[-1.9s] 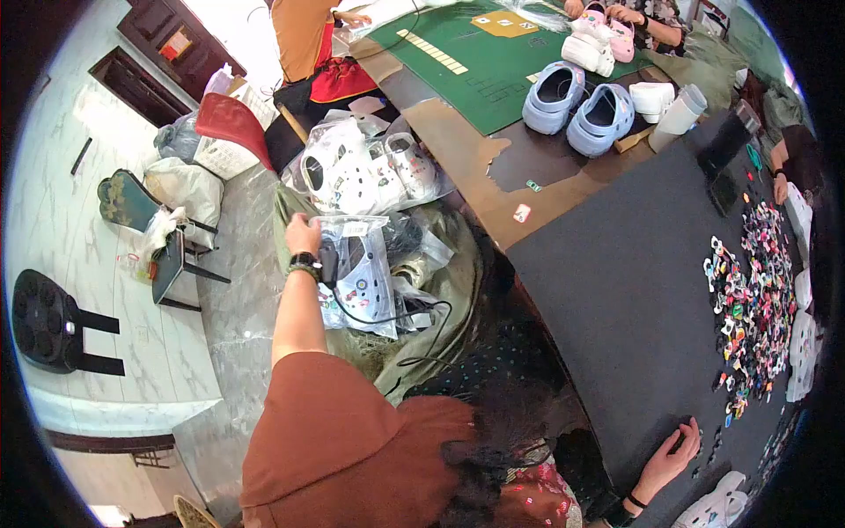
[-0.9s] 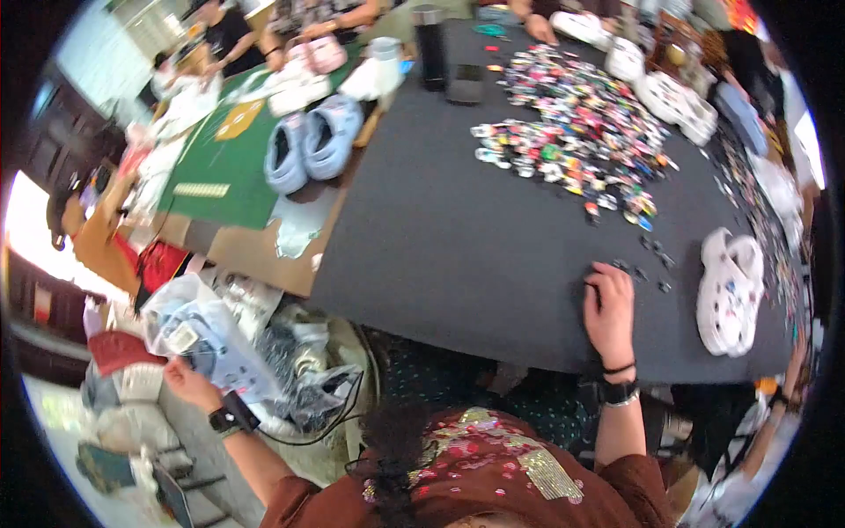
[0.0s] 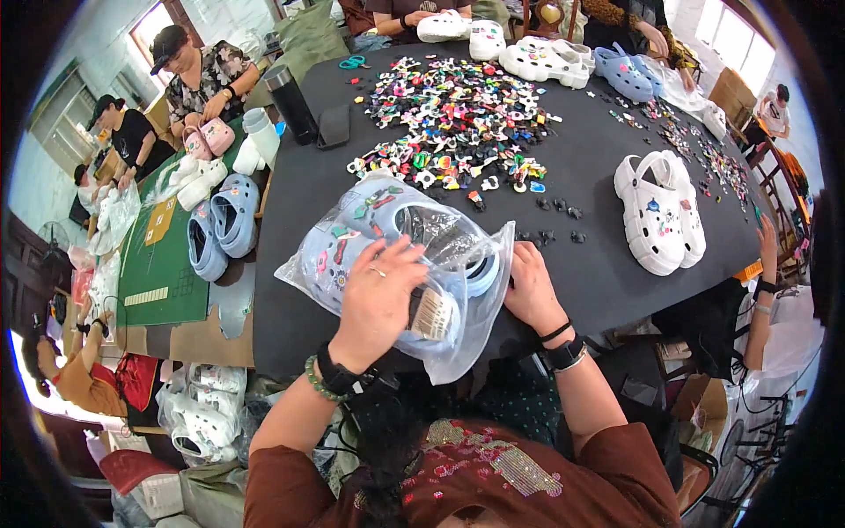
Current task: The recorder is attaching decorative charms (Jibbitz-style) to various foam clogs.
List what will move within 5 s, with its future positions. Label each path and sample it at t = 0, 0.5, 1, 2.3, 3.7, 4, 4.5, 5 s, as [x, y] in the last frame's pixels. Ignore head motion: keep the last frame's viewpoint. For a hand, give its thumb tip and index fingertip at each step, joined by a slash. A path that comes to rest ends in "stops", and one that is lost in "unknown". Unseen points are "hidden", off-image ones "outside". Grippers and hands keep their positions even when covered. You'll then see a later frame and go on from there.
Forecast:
light blue foam clog (left shoe): [346, 275] [377, 285] [376, 280] [440, 343] [458, 344] [447, 309] [465, 357] [452, 399]
light blue foam clog (right shoe): [416, 227] [424, 225] [406, 215] [441, 260] [477, 250] [487, 229] [495, 266] [469, 310]
clear plastic slipper bag with barcode: [403, 271] [410, 273] [404, 266] [400, 284] [426, 290] [445, 252] [419, 293] [415, 338]
green shirt charm: hidden hidden hidden [438, 291] [460, 279] [458, 240] [467, 282] [458, 307]
round blue flower charm: [339, 281] [345, 276] [354, 277] [465, 373] [485, 375] [460, 340] [470, 381] [477, 393]
pink oval charm: [322, 261] [325, 256] hidden [427, 365] [440, 361] [419, 314] hidden hidden
left hand: [407, 278]/[422, 268] [320, 271]/[300, 246] [333, 278]/[313, 257] [295, 271]/[302, 278] [270, 257]/[295, 244] [336, 284]/[362, 274] [297, 261]/[301, 248] [336, 256]/[333, 214]
right hand: [496, 276]/[494, 252] [488, 320]/[479, 301] [419, 282]/[433, 246] [503, 324]/[471, 303] [525, 316]/[511, 290] [530, 305]/[524, 283] [530, 346]/[524, 325] [529, 366]/[518, 356]

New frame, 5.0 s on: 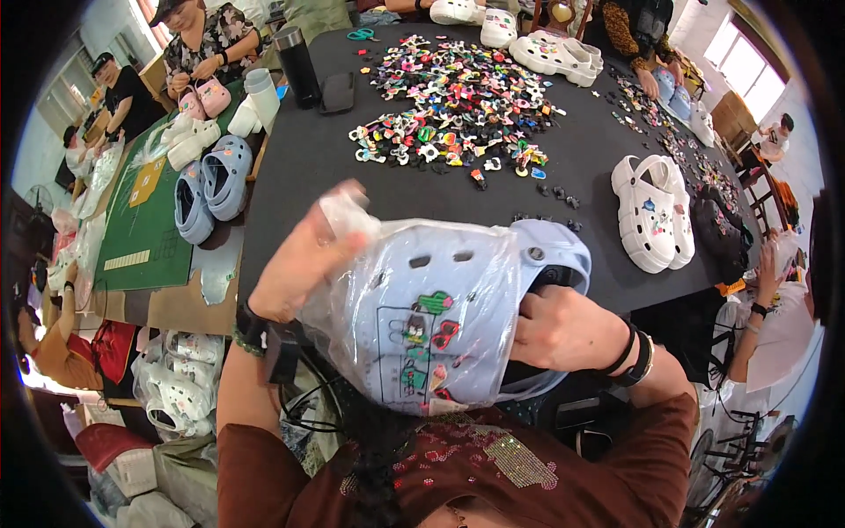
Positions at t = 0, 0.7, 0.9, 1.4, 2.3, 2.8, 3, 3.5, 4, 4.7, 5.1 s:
light blue foam clog (left shoe): [442, 376] [464, 358] [472, 343] [478, 354] [462, 285] [461, 288] [463, 286] [463, 288] [465, 287] [373, 270] [303, 233]
light blue foam clog (right shoe): [469, 284] [480, 264] [492, 253] [496, 260] [518, 233] [514, 224] [520, 223] [522, 232] [528, 243] [481, 257] [441, 250]
clear plastic slipper bag with barcode: [409, 310] [382, 302] [392, 283] [396, 291] [323, 208] [303, 225] [230, 192] [139, 170] stops
green shirt charm: [456, 281] [439, 317] [463, 291] [463, 302] [473, 220] [485, 211] [484, 211] [486, 218] [485, 207] [475, 190] [444, 185]
orange rectangular charm: hidden hidden hidden hidden hidden hidden hidden hidden [503, 233] [467, 217] [469, 219]
round blue flower charm: [471, 370] [480, 389] [491, 373] [489, 387] [448, 290] [456, 288] [458, 285] [459, 291] [448, 289] hidden hidden
left hand: [337, 218]/[335, 176] [286, 233]/[287, 237] [275, 234]/[269, 236] [271, 219]/[265, 220] [272, 257]/[226, 231] [301, 280]/[289, 266] [231, 255]/[221, 251] [134, 205]/[115, 203] [439, 341]/[452, 314] [329, 307]/[334, 297] [254, 251]/[266, 237]
right hand: [526, 345]/[516, 334] [528, 334]/[525, 315] [538, 322]/[540, 305] [541, 339]/[541, 317] [502, 287]/[523, 276] [519, 289]/[545, 270] [522, 290]/[546, 271] [512, 296]/[535, 270] [582, 263]/[602, 245] [525, 305]/[539, 248] [443, 331]/[439, 270]

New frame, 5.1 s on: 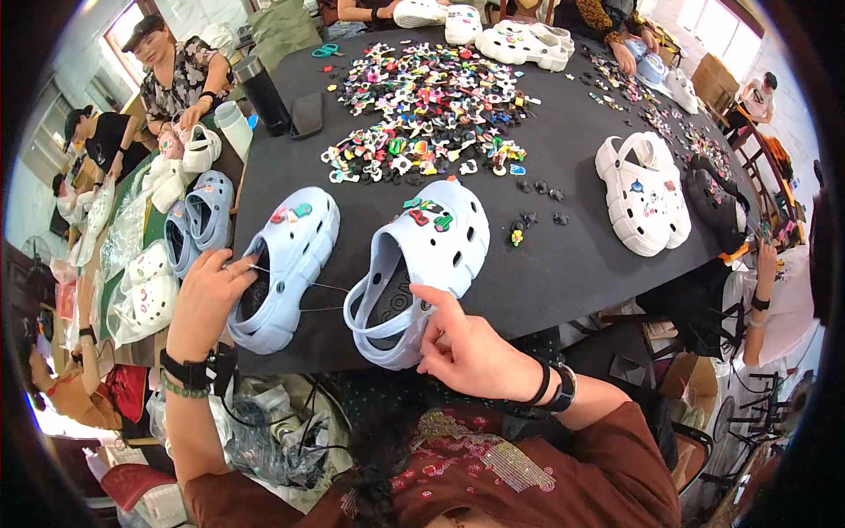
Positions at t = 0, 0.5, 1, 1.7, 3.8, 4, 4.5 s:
light blue foam clog (right shoe): [420, 268] [415, 277] [401, 289] [408, 274] [402, 288] [396, 291] [395, 300]
green shirt charm: [412, 203] [439, 214] [438, 284] [422, 228] [488, 171] hidden hidden
orange rectangular charm: [443, 234] [446, 237] [397, 286] hidden [410, 270] [407, 271] [409, 281]
left hand: [240, 290]/[250, 275] [305, 334]/[321, 315] [372, 300]/[356, 298] [419, 253]/[427, 249] [430, 292]/[430, 266] [423, 293]/[427, 282] [428, 302]/[421, 327]
right hand: [431, 349]/[420, 289] [404, 365]/[400, 334] [356, 397]/[335, 358] [436, 349]/[411, 333] [490, 175]/[490, 157] [447, 268]/[420, 231] [428, 290]/[409, 278]

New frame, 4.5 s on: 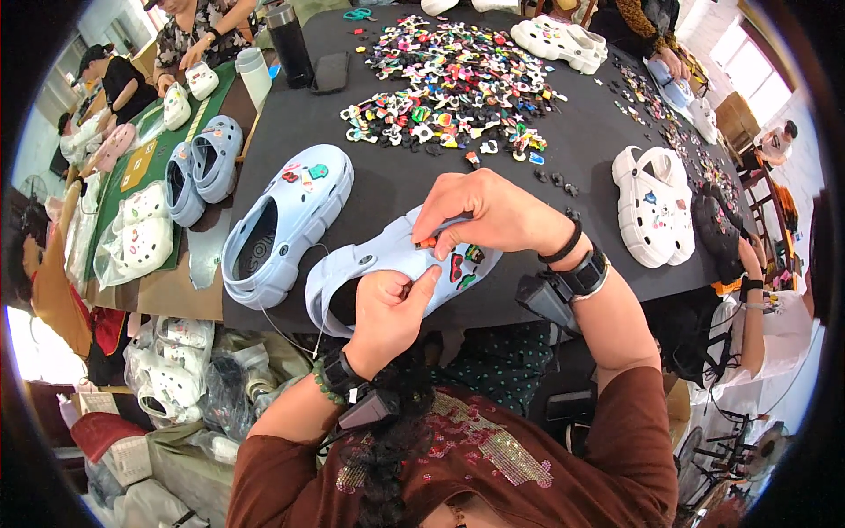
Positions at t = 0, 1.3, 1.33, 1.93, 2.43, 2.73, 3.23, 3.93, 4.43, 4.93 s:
light blue foam clog (left shoe): [287, 224] [287, 224] [287, 224] [287, 224] [287, 224] [287, 224] [293, 213] [334, 132] [374, 153] [374, 150]
light blue foam clog (right shoe): [403, 264] [408, 256] [407, 256] [411, 251] [405, 235] [385, 241] [393, 253] [415, 253] stops
orange rectangular charm: [425, 243] [417, 230] [416, 229] [401, 194] [475, 159] hidden hidden hidden hidden hidden
round blue flower charm: hidden hidden hidden hidden hidden hidden hidden [328, 116] [416, 148] [421, 151]
pink oval charm: hidden hidden hidden hidden [290, 176] [290, 176] [316, 143] [363, 94] hidden hidden
left hand: [437, 271]/[425, 296] [432, 264]/[430, 273] [431, 266]/[433, 267] [432, 260]/[411, 285] [358, 218]/[347, 203] [241, 208]/[238, 199] [267, 180]/[298, 181] [357, 142]/[361, 155] [418, 187]/[422, 183] [427, 191]/[403, 204]
right hand: [441, 257]/[423, 242] [423, 236]/[412, 228] [423, 236]/[413, 227] [401, 179]/[399, 189] [479, 148]/[484, 119] [462, 276]/[429, 180] [460, 288]/[432, 198] [470, 218]/[469, 177] [432, 187]/[426, 135] [426, 159]/[422, 140]

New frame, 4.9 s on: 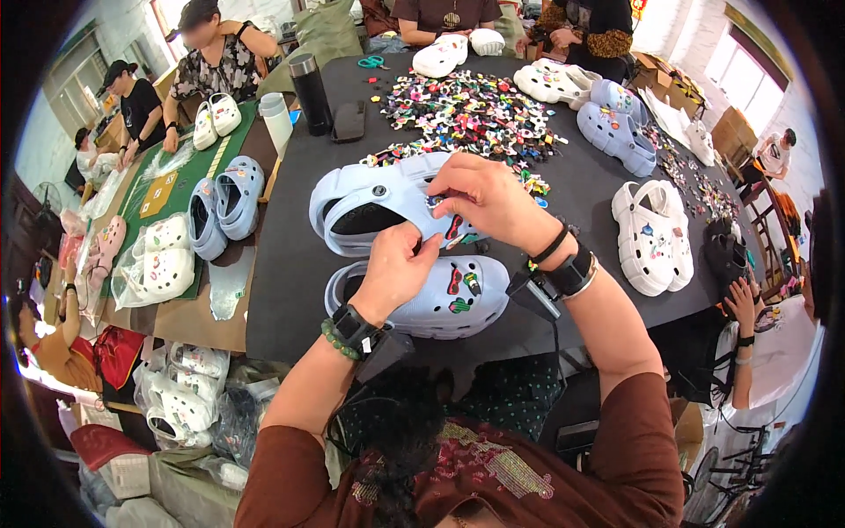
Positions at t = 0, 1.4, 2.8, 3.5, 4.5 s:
light blue foam clog (left shoe): [392, 201] [424, 217] [424, 204] [424, 214] [209, 150]
light blue foam clog (right shoe): [429, 296] [429, 296] [429, 296] [434, 293] [220, 191]
left hand: [440, 238]/[418, 250] [431, 203]/[420, 227] [422, 197]/[411, 206] [396, 268]/[387, 251] [196, 174]/[187, 182]
right hand: [439, 209]/[436, 192] [468, 253]/[471, 208] [523, 174]/[527, 158] [526, 281]/[523, 269] [528, 289]/[526, 283]

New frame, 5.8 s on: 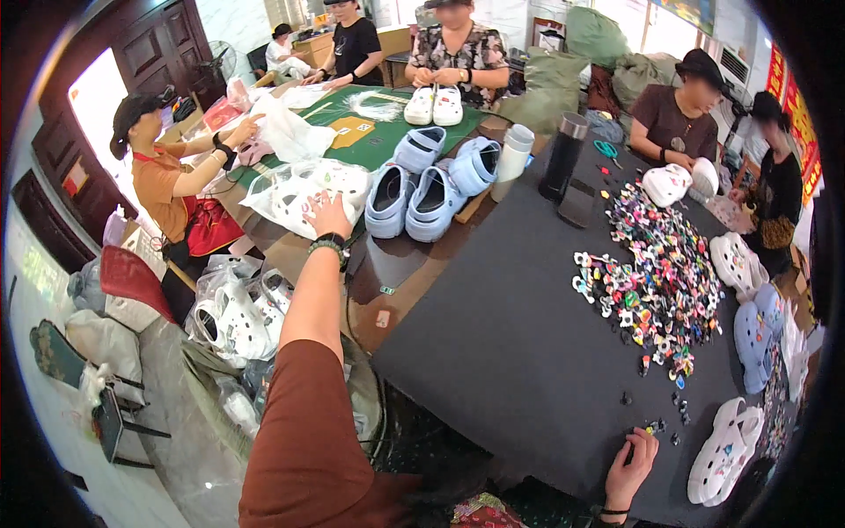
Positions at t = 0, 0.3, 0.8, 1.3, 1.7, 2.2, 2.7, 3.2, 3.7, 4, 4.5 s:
bagged pair of white clogs: [304, 194] [306, 196] [311, 194] [312, 238] [311, 268] [307, 239] [633, 379] [592, 412] [575, 414] [584, 416] [599, 420]
left hand: [340, 219]/[337, 197] [345, 245]/[339, 202] [341, 225]/[343, 209] [328, 274]/[332, 264] [366, 293]/[350, 260] [284, 258]/[289, 247] [535, 413]/[554, 408] [545, 502]/[580, 482] [528, 273]/[510, 241] [508, 285]/[498, 285] [495, 351]/[521, 331]
right hand: [629, 447]/[631, 442] [633, 446]/[634, 442] [627, 445]/[631, 441] [628, 447]/[632, 442] [627, 444]/[631, 440] [627, 443]/[631, 438] [626, 442]/[629, 436] [637, 444]/[643, 439] [578, 478]/[542, 497] [592, 459]/[570, 473] [652, 446]/[641, 446]

